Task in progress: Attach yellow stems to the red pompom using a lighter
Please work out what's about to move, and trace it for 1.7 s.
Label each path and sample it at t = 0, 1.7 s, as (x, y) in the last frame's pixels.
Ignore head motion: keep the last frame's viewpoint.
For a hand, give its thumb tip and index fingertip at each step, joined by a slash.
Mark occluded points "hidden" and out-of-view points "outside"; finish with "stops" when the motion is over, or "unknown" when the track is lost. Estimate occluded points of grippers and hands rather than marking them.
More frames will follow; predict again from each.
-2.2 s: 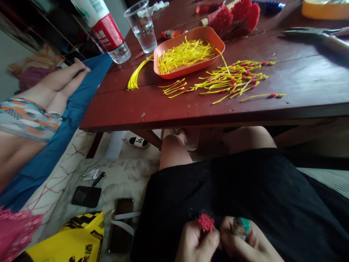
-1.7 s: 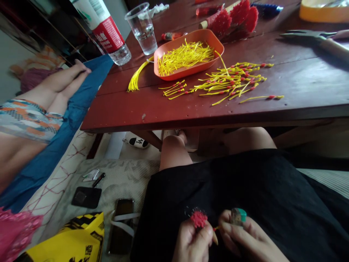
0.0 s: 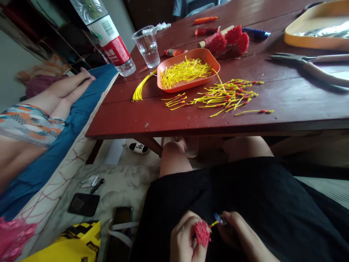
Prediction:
right hand: (223, 212)/(229, 232) (223, 215)/(220, 231)

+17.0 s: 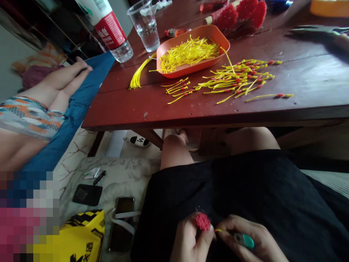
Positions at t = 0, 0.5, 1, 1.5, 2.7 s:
red pompom bunch: (202, 221) (196, 215) (190, 208) stops
yellow stem: (218, 231) (214, 220) (210, 210) stops

